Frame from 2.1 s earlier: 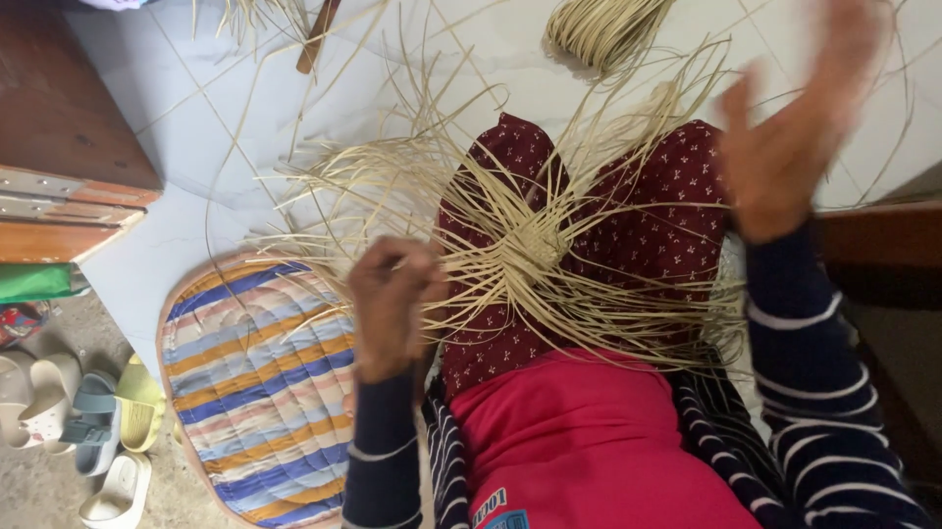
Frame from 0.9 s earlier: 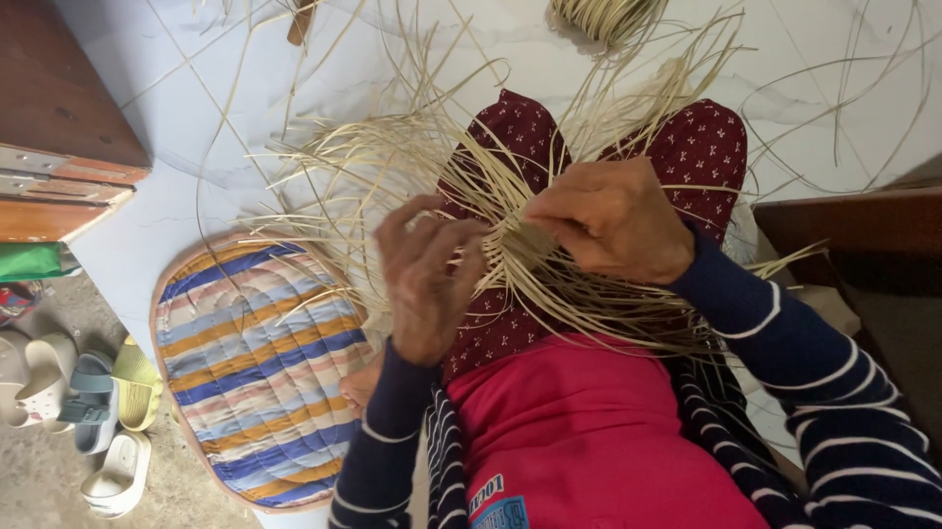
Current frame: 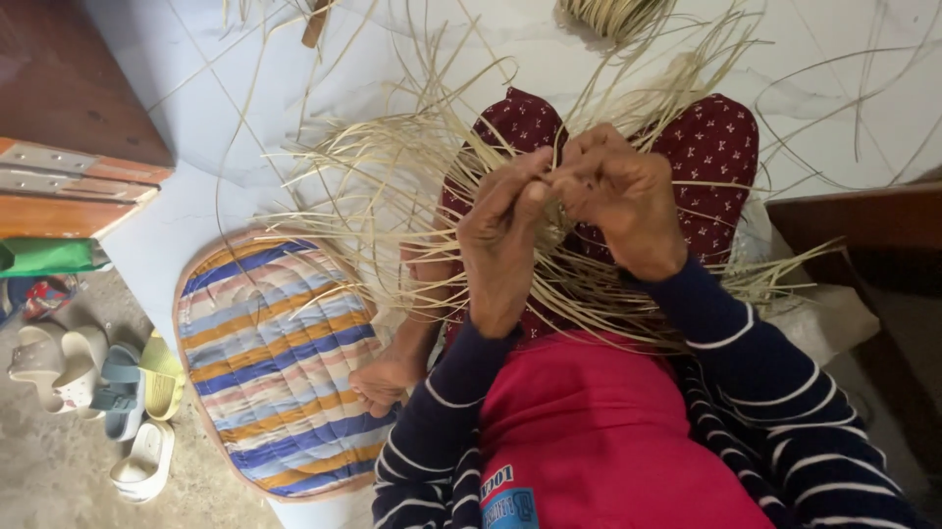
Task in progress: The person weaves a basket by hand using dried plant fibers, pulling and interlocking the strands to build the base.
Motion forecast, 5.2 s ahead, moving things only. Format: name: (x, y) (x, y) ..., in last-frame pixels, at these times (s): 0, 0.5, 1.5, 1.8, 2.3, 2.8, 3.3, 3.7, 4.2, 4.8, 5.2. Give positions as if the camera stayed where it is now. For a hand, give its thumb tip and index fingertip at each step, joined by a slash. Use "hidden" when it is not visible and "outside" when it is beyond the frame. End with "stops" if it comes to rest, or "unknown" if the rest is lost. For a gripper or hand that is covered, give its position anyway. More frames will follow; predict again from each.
partly woven straw basket base: (549, 229) (549, 229) (549, 229) (549, 229) (549, 229) (549, 229) (529, 210) (540, 212) (520, 211) (525, 208) (528, 206)
single dried fiber strand: (551, 173) (554, 203) (312, 224) (514, 213) (519, 194) (516, 203) (516, 224) (665, 123) (571, 253) (606, 317) (585, 340)
left hand: (535, 189)/(541, 169) (563, 190)/(571, 176) (268, 234)/(282, 230) (489, 244)/(500, 219) (347, 238)/(354, 232) (506, 222)/(506, 224) (504, 218)/(508, 226) (503, 222)/(502, 234) (502, 228)/(509, 227) stops
right hand: (561, 172)/(558, 167) (551, 194)/(557, 175) unknown

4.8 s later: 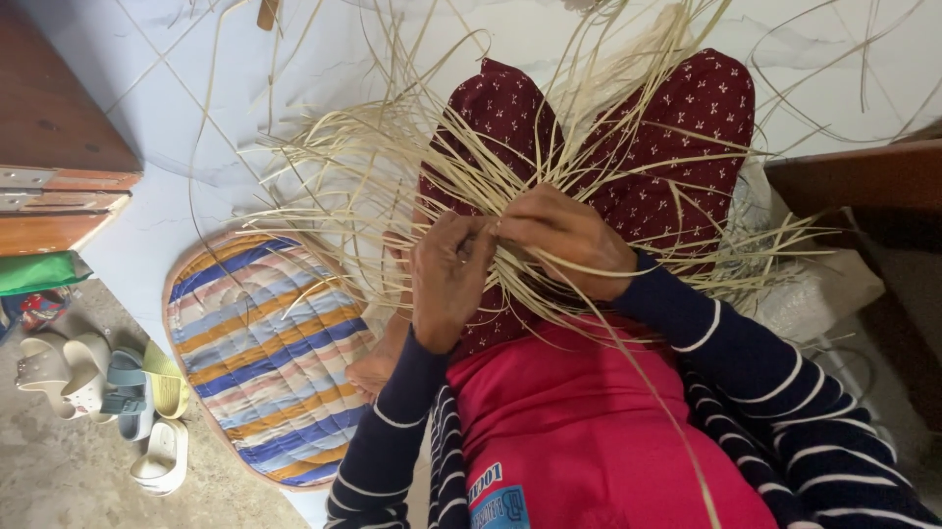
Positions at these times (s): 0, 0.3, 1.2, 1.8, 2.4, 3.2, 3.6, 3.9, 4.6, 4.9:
partly woven straw basket base: (508, 220) (510, 219) (506, 220) (503, 208) (505, 190) (506, 198) (498, 195) (501, 197) stops
single dried fiber strand: (603, 320) (582, 346) (586, 352) (591, 372) (530, 274) (506, 259) (511, 287) (522, 274) (526, 277) (522, 292)
left hand: (489, 229)/(495, 229) (489, 225)/(493, 226) (474, 228)/(476, 244) (473, 219)/(475, 235) (474, 216)/(475, 221) (475, 210)/(485, 225) (478, 213)/(478, 212) (483, 212)/(490, 219) (480, 207)/(486, 215) (478, 207)/(481, 223)
right hand: (508, 245)/(490, 236) (508, 253)/(495, 244) (492, 252)/(497, 251) (494, 275)/(488, 237) (592, 247)/(577, 230) (502, 239)/(505, 240) (487, 221)/(491, 207) (495, 197)/(508, 198) (492, 208)/(497, 202) (495, 243)/(510, 237)

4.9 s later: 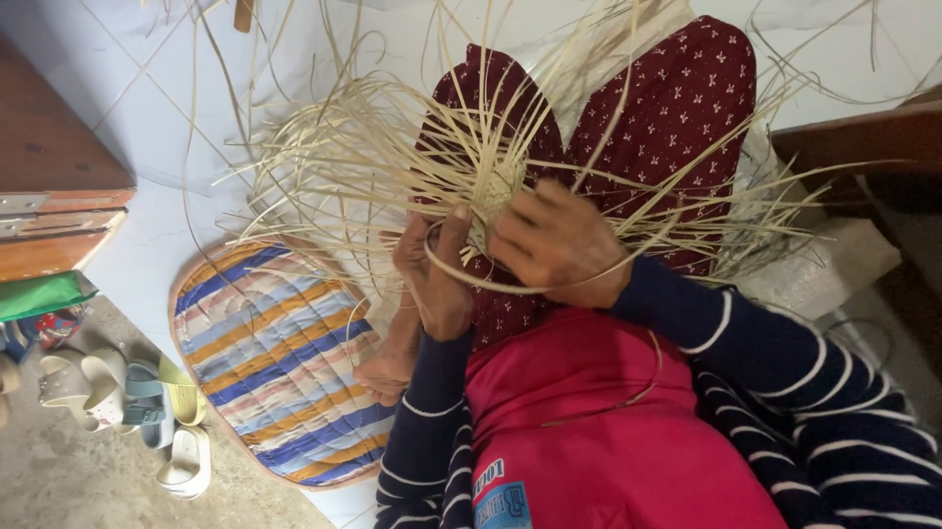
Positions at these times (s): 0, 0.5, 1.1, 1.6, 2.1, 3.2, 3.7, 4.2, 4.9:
partly woven straw basket base: (495, 194) (487, 193) (496, 194) (493, 194) (492, 197) (493, 200) (500, 201) (494, 187) (504, 174)
single dried fiber strand: (515, 289) (518, 269) (520, 292) (519, 294) (529, 279) (534, 284) (529, 292) hidden hidden
left hand: (464, 206)/(468, 222) (473, 206)/(477, 213) (475, 204)/(474, 210) (473, 205)/(472, 204) (483, 208)/(479, 207) (480, 211)/(491, 229) (484, 208)/(484, 244) (331, 150)/(353, 163) (499, 182)/(486, 198)
right hand: (484, 241)/(500, 234) (470, 206)/(468, 189) (493, 242)/(500, 237) (483, 237)/(501, 234) (477, 216)/(484, 210) (488, 198)/(506, 209) (512, 238)/(505, 238) (533, 236)/(504, 200) (651, 231)/(614, 210)

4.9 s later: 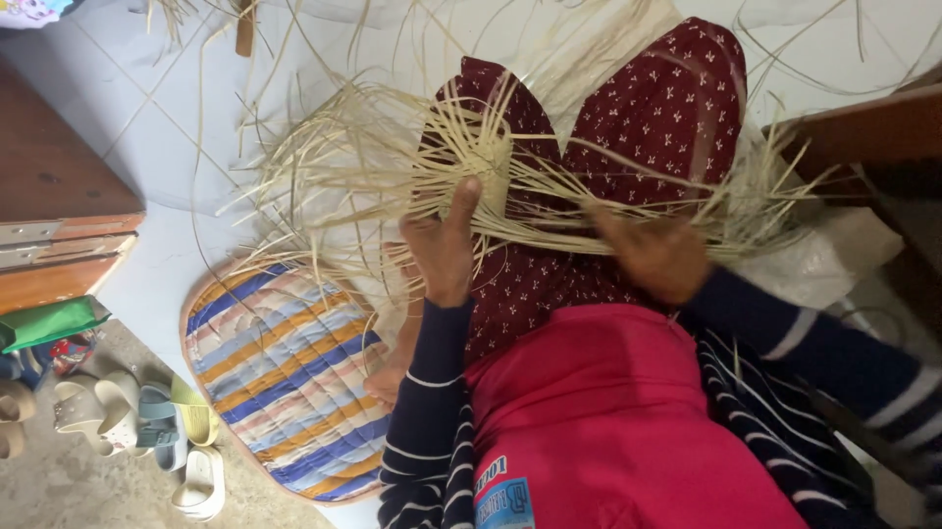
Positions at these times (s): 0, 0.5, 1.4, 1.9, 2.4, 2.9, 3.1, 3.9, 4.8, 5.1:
partly woven straw basket base: (484, 179) (486, 181) (487, 180) (496, 165) (503, 177) (499, 183) (501, 182) (501, 170) (503, 182) (494, 177)
left hand: (478, 187)/(468, 204) (491, 182)/(459, 236) (505, 189)/(493, 195) (500, 180)/(498, 194) (488, 173)/(478, 174) (499, 161)/(478, 148) (517, 177)/(494, 160) (516, 181)/(505, 184) (457, 203)/(497, 205) (497, 179)/(494, 173)
right hand: (630, 228)/(592, 210) (689, 278)/(711, 272) (504, 187)/(506, 177) (469, 230)/(465, 225) (417, 320)/(428, 328) (413, 327)/(427, 335) (397, 329)/(408, 347) (467, 226)/(468, 220) (510, 215)/(510, 222) (522, 212)/(508, 182)

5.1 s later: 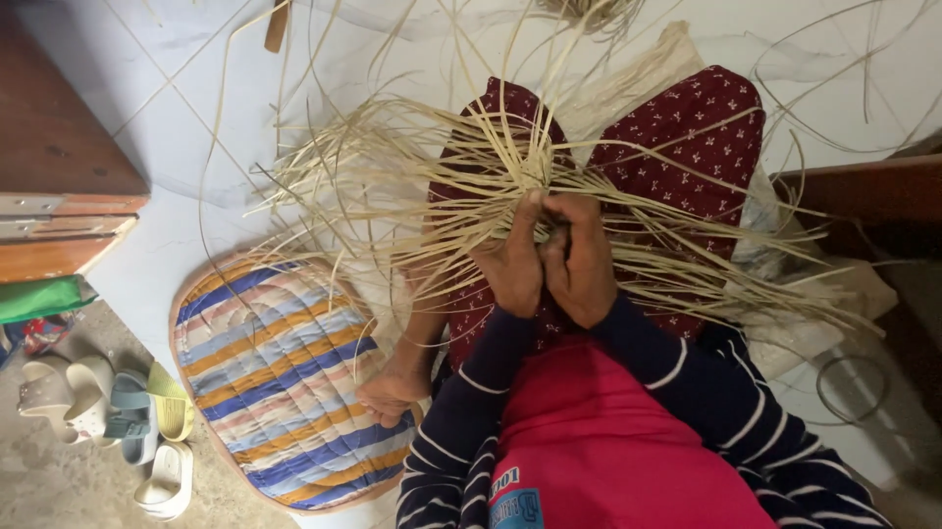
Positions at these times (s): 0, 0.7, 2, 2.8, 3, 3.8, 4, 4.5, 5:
partly woven straw basket base: (533, 191) (529, 201) (532, 199) (548, 193) (546, 196) (553, 207) stops
left hand: (537, 193)/(534, 187) (508, 221)/(518, 238) (507, 222)/(513, 223) (517, 234)/(509, 259) (510, 245)/(509, 255) (530, 234)/(533, 239) (530, 236)/(526, 242) (521, 247)/(515, 268) (536, 240)/(538, 251)
right hand: (557, 229)/(546, 197) (545, 224)/(527, 189) (554, 220)/(538, 187) (479, 264)/(475, 248) (486, 255)/(486, 260) (555, 279)/(554, 282) (567, 278)/(572, 290) (574, 256)/(565, 242) (566, 262)/(562, 253)

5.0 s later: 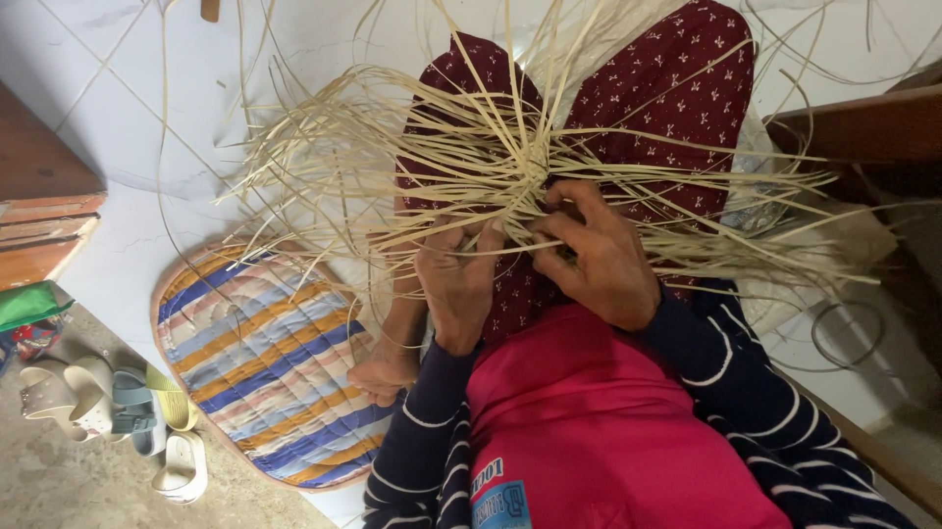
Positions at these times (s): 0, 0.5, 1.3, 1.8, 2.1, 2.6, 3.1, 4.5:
left hand: (503, 220)/(506, 231) (498, 223)/(495, 250) (487, 246)/(487, 262) (484, 240)/(484, 267) (492, 230)/(495, 245) (492, 229)/(496, 237) (506, 221)/(509, 226) (505, 216)/(503, 221)
right hand: (539, 239)/(534, 230) (510, 240)/(509, 245) (485, 242)/(470, 242) (479, 236)/(481, 238) (478, 212)/(484, 210) (479, 228)/(484, 228) (527, 241)/(529, 244) (519, 216)/(516, 227)

